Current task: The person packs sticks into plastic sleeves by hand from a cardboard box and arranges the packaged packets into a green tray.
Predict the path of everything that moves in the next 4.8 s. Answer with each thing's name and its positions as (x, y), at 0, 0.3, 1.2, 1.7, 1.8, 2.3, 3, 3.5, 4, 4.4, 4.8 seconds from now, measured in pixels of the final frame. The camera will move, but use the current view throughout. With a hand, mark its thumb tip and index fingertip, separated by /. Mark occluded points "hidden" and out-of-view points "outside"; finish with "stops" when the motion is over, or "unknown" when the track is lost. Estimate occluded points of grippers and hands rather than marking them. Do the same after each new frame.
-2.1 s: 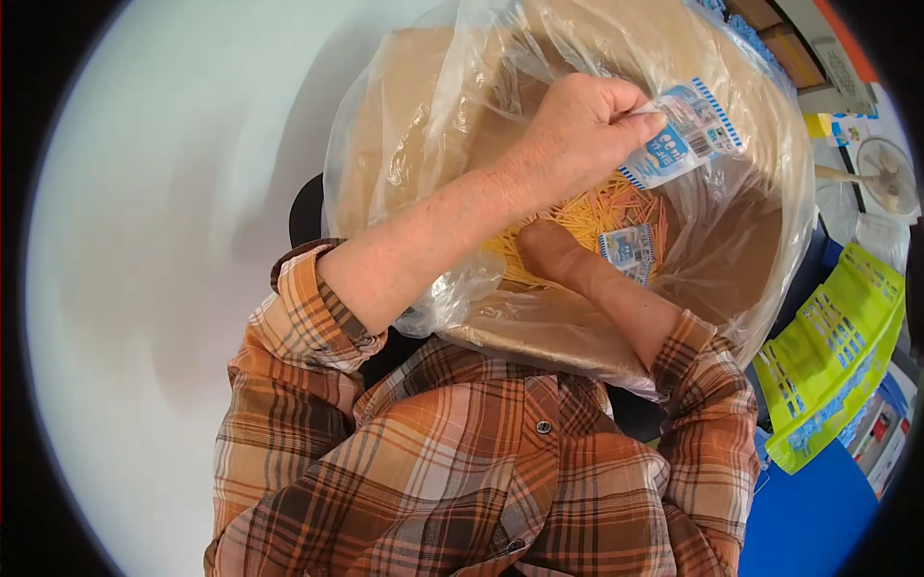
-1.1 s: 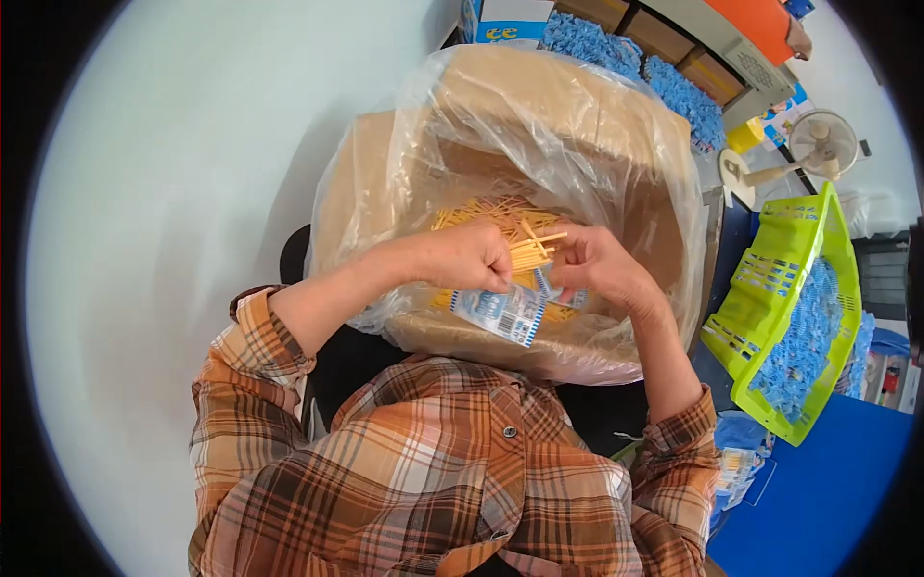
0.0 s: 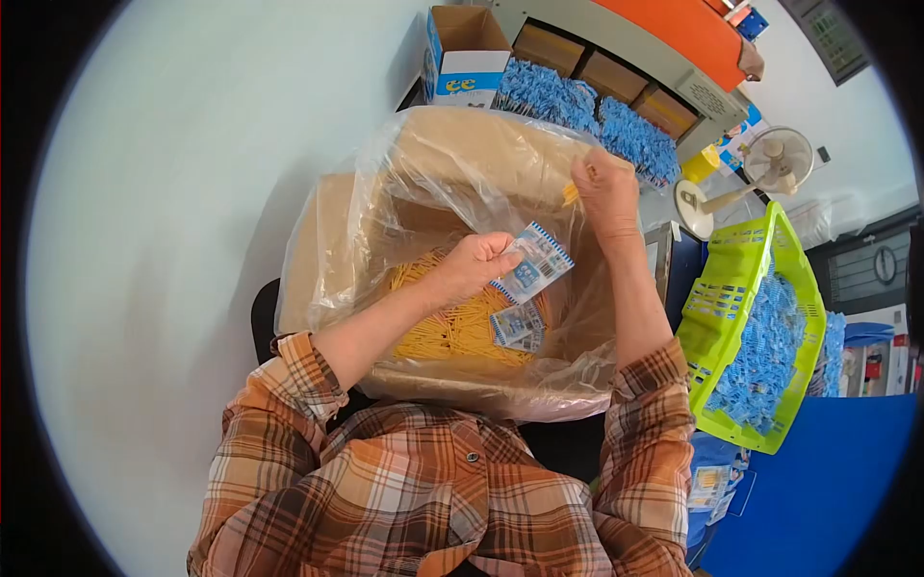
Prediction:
blue and clear plastic sleeve: (531, 263) (534, 264) (529, 249) (541, 261) (541, 268) (537, 280) (697, 480) (705, 472) (704, 480) stops
blue and clear plastic sleeve: hidden hidden hidden hidden hidden hidden hidden hidden (514, 314) (509, 319) (516, 268)
bundle of yellow sticks: (573, 192) (584, 197) (576, 192) (580, 261) (570, 269) (546, 266) hidden hidden hidden hidden hidden
left hand: (522, 256)/(531, 264) (518, 255)/(524, 262) (518, 242)/(531, 244) (519, 270)/(526, 262) (521, 277)/(530, 266) (526, 281)/(532, 279) (524, 273)/(526, 276) (498, 307)/(501, 287) (498, 315)/(502, 290) (501, 304)/(500, 300) (507, 253)/(497, 257)
right hand: (579, 158)/(590, 167) (594, 163)/(597, 180) (569, 166)/(585, 176) (579, 211)/(587, 237) (565, 221)/(573, 247) (541, 246)/(557, 248) (707, 482)/(717, 474) (700, 468)/(716, 457) (663, 449)/(666, 440) (639, 439)/(642, 430) (545, 308)/(544, 305)

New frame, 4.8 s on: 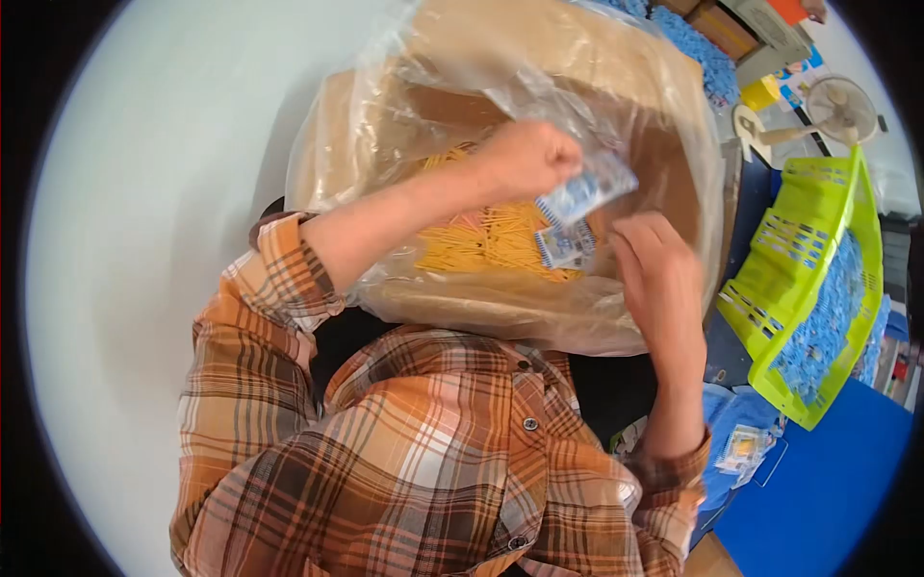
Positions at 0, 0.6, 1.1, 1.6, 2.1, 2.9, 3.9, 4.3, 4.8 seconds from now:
blue and clear plastic sleeve: (586, 189) (523, 74) (534, 122) (565, 224) (554, 238) (575, 200) (595, 210) stops
bundle of yellow sticks: hidden hidden hidden (582, 164) (589, 161) (656, 245) (653, 221) (635, 195) hidden
left hand: (575, 171)/(563, 174) (525, 79)/(535, 85) (527, 124)/(537, 124) (555, 215)/(557, 211) (561, 216)/(567, 210) (574, 180)/(575, 187) (573, 206)/(588, 194) (577, 207)/(587, 200) (573, 207)/(578, 203)
right hand: (625, 246)/(623, 241) (523, 240)/(519, 240) (528, 213)/(525, 213) (577, 176)/(573, 168) (567, 156)/(585, 163) (659, 200)/(664, 221) (654, 169)/(665, 195) (622, 158)/(634, 176) (589, 209)/(604, 186)

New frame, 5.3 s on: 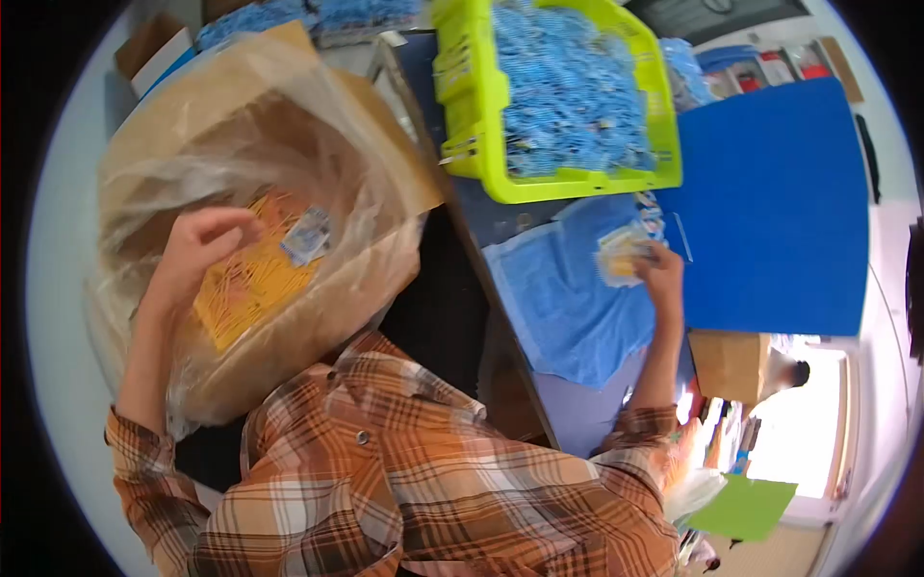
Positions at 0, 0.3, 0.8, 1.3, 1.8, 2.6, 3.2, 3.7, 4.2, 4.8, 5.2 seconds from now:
blue and clear plastic sleeve: hidden hidden (308, 241) (264, 238) (137, 187) (142, 202) (219, 263) (240, 263) (222, 219) (221, 222) (224, 230)
bundle of yellow sticks: hidden hidden hidden hidden hidden (245, 232) (233, 185) (258, 177) (336, 251) (312, 212) (313, 224)
left hand: (243, 237)/(254, 223) (278, 236)/(277, 226) (310, 239)/(301, 228) (265, 224)/(266, 223) (163, 174)/(171, 165) (172, 190)/(176, 186) (240, 242)/(242, 235) (265, 233)/(262, 231) (245, 211)/(257, 199) (243, 195)/(258, 195) (251, 210)/(255, 209)
right hand: (637, 263)/(637, 245) (627, 237)/(636, 219) (561, 259)/(558, 247) (377, 237)/(363, 216) (274, 270)/(276, 271) (250, 244)/(257, 240) (227, 192)/(229, 174) (230, 189)/(258, 177) (309, 234)/(323, 229) (275, 186)/(299, 194) (276, 201)/(304, 206)

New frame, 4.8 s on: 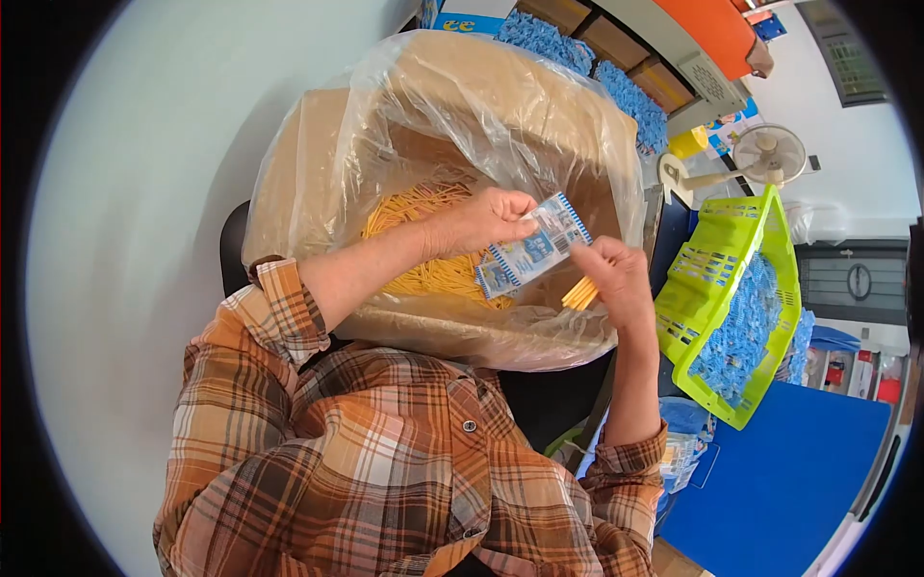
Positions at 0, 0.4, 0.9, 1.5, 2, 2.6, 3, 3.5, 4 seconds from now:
blue and clear plastic sleeve: (540, 241) (531, 245) (545, 265) (539, 252) (539, 256) (597, 378) (670, 450) (684, 440) (676, 449)
bundle of yellow sticks: (582, 293) (581, 304) (592, 264) (573, 249) hidden hidden hidden hidden hidden
left hand: (543, 226)/(547, 235) (532, 239)/(531, 239) (533, 257)/(540, 249) (533, 249)/(535, 249) (535, 247)/(532, 252) (540, 253)/(545, 252) (556, 274)/(549, 273) (503, 273)/(510, 255) (509, 256)/(506, 254)
right hand: (573, 249)/(582, 272) (570, 262)/(583, 285) (596, 216)/(599, 248) (579, 201)/(593, 230) (560, 205)/(579, 224) (617, 377)/(629, 362) (683, 449)/(698, 445) (661, 434)/(668, 426) (628, 388)/(634, 380)

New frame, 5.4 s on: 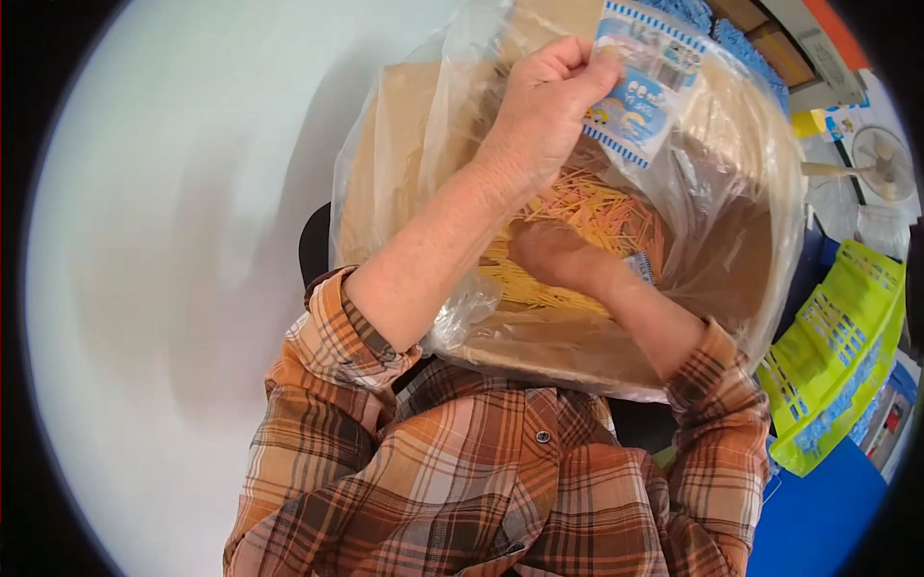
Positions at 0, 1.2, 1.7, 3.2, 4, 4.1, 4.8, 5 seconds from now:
blue and clear plastic sleeve: (644, 84) (653, 183) (618, 319) (681, 220) (690, 250) (689, 256) (667, 136) (665, 129)
bundle of yellow sticks: hidden (702, 199) (664, 261) (766, 142) (729, 230) (737, 218) hidden hidden
left hand: (618, 64)/(628, 74) (655, 146)/(653, 152) (635, 293)/(632, 291) (675, 191)/(674, 197) (676, 222)/(679, 216) (679, 218)/(681, 212) (659, 116)/(666, 127) (653, 101)/(661, 112)
right hand: (515, 246)/(519, 247) (688, 207)/(696, 197) (661, 263)/(662, 221) (779, 98)/(775, 124) (703, 174)/(726, 183) (697, 181)/(724, 164) (648, 226)/(656, 246) (588, 214)/(597, 211)

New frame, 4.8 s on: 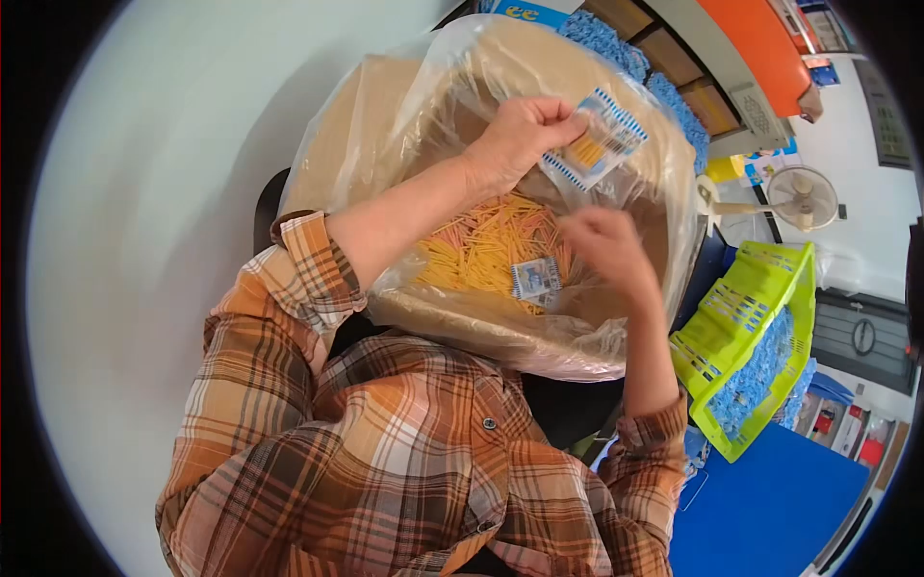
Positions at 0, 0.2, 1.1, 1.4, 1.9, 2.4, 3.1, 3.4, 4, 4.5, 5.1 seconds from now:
blue and clear plastic sleeve: (595, 138) (594, 134) (635, 219) (656, 274) (678, 329) (713, 350) (669, 476) (673, 474) (683, 472) (683, 472) hidden
blue and clear plastic sleeve: hidden hidden hidden hidden hidden hidden (516, 257) (516, 257) (515, 270) (571, 256) (558, 140)
a few pink sticks: hidden hidden (717, 232) (707, 262) (718, 318) hidden hidden hidden hidden hidden hidden
left hand: (588, 129)/(591, 139) (585, 118)/(588, 128) (616, 195)/(619, 198) (637, 241)/(638, 242) (658, 292)/(658, 292) (680, 335)/(684, 329) (582, 240)/(580, 235) (517, 234)/(520, 221) (528, 250)/(529, 245) (593, 237)/(580, 233) (552, 116)/(554, 124)
right hand: (568, 220)/(573, 238) (507, 225)/(515, 223) (698, 231)/(708, 232) (673, 265)/(681, 264) (690, 324)/(701, 316) (705, 338)/(731, 314) (678, 478)/(695, 476) (667, 465)/(680, 462) (647, 446)/(659, 437) (623, 248)/(631, 239) (459, 256)/(459, 251)

